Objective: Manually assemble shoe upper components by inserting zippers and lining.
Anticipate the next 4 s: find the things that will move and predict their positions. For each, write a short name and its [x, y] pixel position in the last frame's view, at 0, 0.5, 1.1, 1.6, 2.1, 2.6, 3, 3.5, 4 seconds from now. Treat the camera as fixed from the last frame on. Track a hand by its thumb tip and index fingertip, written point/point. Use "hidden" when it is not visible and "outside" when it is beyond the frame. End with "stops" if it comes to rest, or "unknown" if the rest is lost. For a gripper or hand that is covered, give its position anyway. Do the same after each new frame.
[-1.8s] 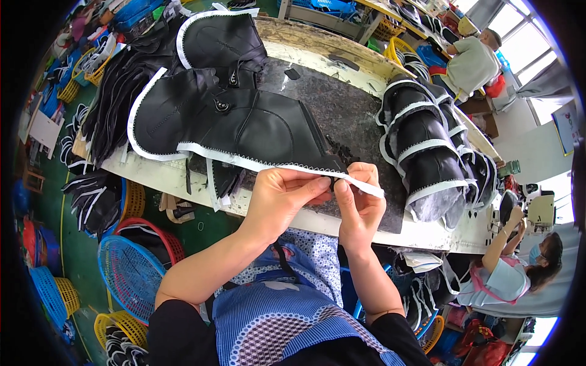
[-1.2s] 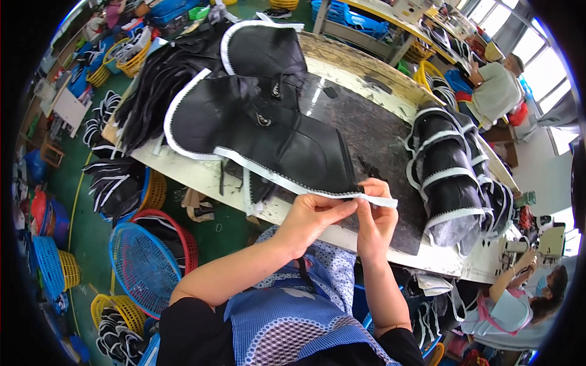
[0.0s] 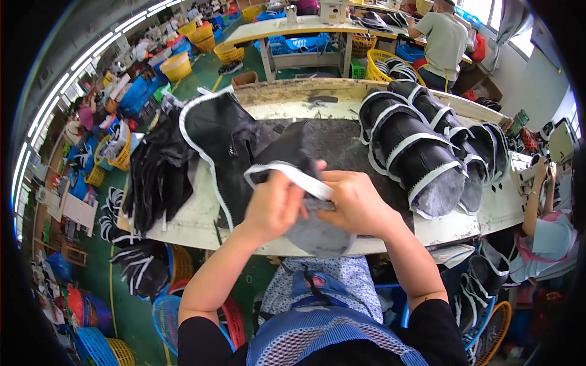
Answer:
black boot upper with white trim: [298, 174] [294, 177] [285, 199] [278, 191] [280, 197] [278, 198] [279, 195] [278, 187] [284, 209]
left hand: [290, 173]/[289, 167] [292, 176]/[293, 175] [290, 205]/[291, 205] [271, 213]/[274, 211] [274, 229]/[275, 233] [272, 230]/[270, 226] [275, 226]/[271, 229] [282, 214]/[284, 217] [278, 226]/[280, 216]
right hand: [326, 206]/[327, 195] [346, 187]/[351, 169] [323, 221]/[315, 221] [322, 202]/[312, 202] [288, 200]/[282, 204] [287, 216]/[286, 214] [289, 221]/[288, 216] [302, 207]/[303, 188] [300, 211]/[308, 205]

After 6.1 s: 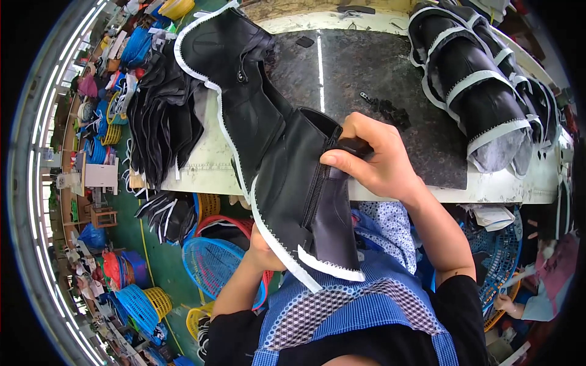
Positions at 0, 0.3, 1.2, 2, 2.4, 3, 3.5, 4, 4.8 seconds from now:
black boot upper with white trim: [302, 197] [302, 194] [291, 161] [291, 147] [282, 147] [279, 145] [271, 145] [270, 136] [267, 150]
left hand: [322, 241]/[314, 180] [288, 234]/[298, 188] [289, 171]/[291, 137] [311, 200]/[305, 154] [302, 191]/[293, 146] [308, 195]/[300, 153] [285, 187]/[283, 167] [276, 178]/[296, 192] [279, 180]/[273, 192]
right hand: [325, 163]/[347, 148] [389, 131]/[391, 111] [315, 106]/[312, 83] [313, 179]/[322, 174] [307, 171]/[313, 167] [300, 171]/[307, 169] [301, 181]/[302, 171] [296, 160]/[308, 156] [291, 175]/[295, 171]

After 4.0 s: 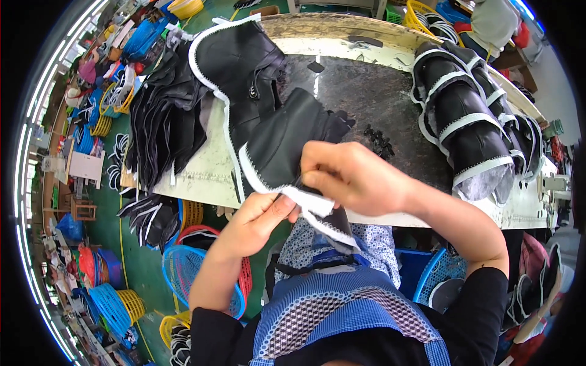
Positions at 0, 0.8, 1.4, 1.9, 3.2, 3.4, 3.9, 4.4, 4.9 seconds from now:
black boot upper with white trim: [288, 156] [283, 168] [284, 174] [285, 174] [286, 179] [292, 178] [295, 200] [268, 163] [310, 118]
left hand: [290, 194]/[304, 209] [291, 196]/[283, 207] [283, 199]/[287, 208] [274, 203]/[281, 200] [278, 225]/[284, 213] [290, 211]/[295, 197] [301, 244]/[295, 194] [306, 229]/[297, 191] [308, 173]/[302, 135]
right hand: [311, 181]/[322, 178] [304, 193]/[309, 190] [306, 196]/[310, 193] [301, 181]/[306, 187] [304, 196]/[306, 201] [303, 201]/[308, 198] [332, 190]/[330, 169] [396, 151]/[411, 124] [364, 160]/[361, 145]

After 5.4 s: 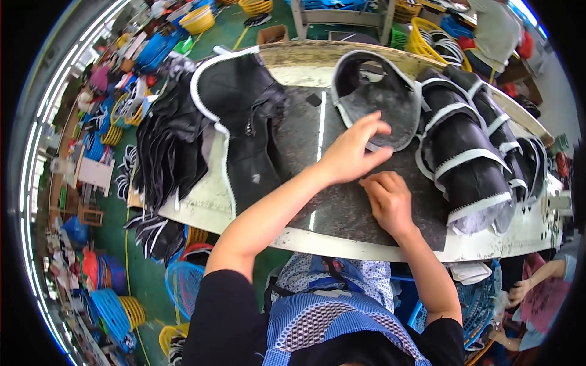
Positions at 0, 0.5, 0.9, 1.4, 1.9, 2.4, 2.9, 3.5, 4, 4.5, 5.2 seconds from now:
black boot upper with white trim: [245, 124] [254, 144] [276, 152] [270, 159] [272, 148] [275, 147] [280, 155] [289, 146] [287, 146] [286, 143] [282, 102]
small black zipper slider: hidden [379, 159] [362, 205] [351, 238] [399, 224] [351, 216] [352, 232] [371, 225] [367, 220] [370, 209] hidden
left hand: [388, 151]/[385, 134] [246, 198]/[238, 183] [341, 234]/[332, 215] [350, 248]/[356, 251] [315, 254]/[332, 237] [316, 212]/[314, 208] [327, 229]/[331, 224] [349, 214]/[357, 206] [362, 210]/[369, 203] [363, 211]/[371, 204] [303, 146]/[317, 122]
right hand: [371, 193]/[366, 184] [382, 160]/[377, 155] [368, 197]/[363, 188] [356, 239]/[353, 228] [400, 223]/[398, 225] [356, 215]/[352, 216] [358, 225]/[355, 226] [375, 229]/[379, 224] [375, 225]/[377, 220] [378, 209]/[381, 203] [372, 178]/[383, 147]

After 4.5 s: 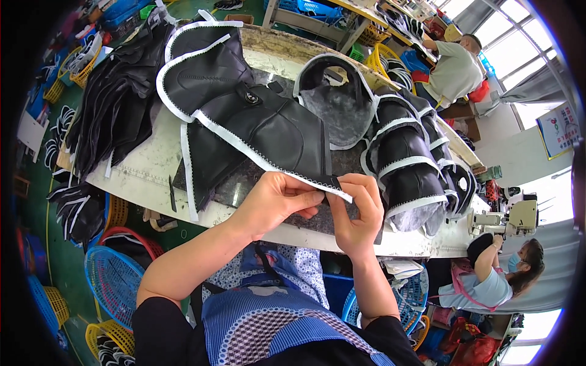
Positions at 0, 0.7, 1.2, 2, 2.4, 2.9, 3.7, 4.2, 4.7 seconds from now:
black boot upper with white trim: [252, 114] [275, 68] [227, 115] [262, 156] [260, 158] [259, 161] [257, 176] [257, 182] [262, 186]
small black zipper slider: [325, 194] hidden hidden hidden hidden [238, 196] [246, 205] [246, 205] hidden
left hand: [320, 195]/[326, 190] [333, 98]/[345, 83] outside [277, 163]/[280, 160] [274, 166]/[280, 162] [235, 197]/[230, 197] [244, 208]/[237, 212] [243, 205]/[242, 209] [244, 202]/[245, 198]
right hand: [332, 195]/[338, 189] [330, 165]/[342, 140] [294, 138]/[294, 136] [298, 194]/[305, 186] [300, 181]/[285, 185] [275, 175]/[258, 171] [264, 181]/[252, 180] [259, 201]/[255, 220] [265, 208]/[258, 212]

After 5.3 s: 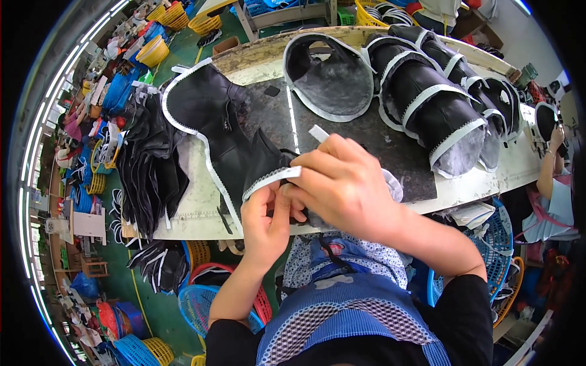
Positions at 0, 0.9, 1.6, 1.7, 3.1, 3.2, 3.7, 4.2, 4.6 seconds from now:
black boot upper with white trim: [279, 169] [269, 199] [272, 187] [272, 184] [270, 171] [269, 172] [267, 173] [264, 179] [279, 183]
left hand: [290, 189]/[293, 188] [273, 227]/[274, 226] [273, 213]/[267, 212] [273, 211]/[266, 210] [284, 209]/[283, 211] [281, 210]/[280, 212] [279, 210]/[277, 213] [279, 213]/[275, 196] [294, 233]/[297, 232]
right hand: [304, 189]/[309, 183] [278, 212]/[292, 201] [292, 210]/[299, 201] [292, 208]/[299, 200] [298, 189]/[304, 180] [295, 188]/[301, 181] [290, 188]/[297, 187] [289, 192]/[298, 186] [301, 193]/[311, 185]

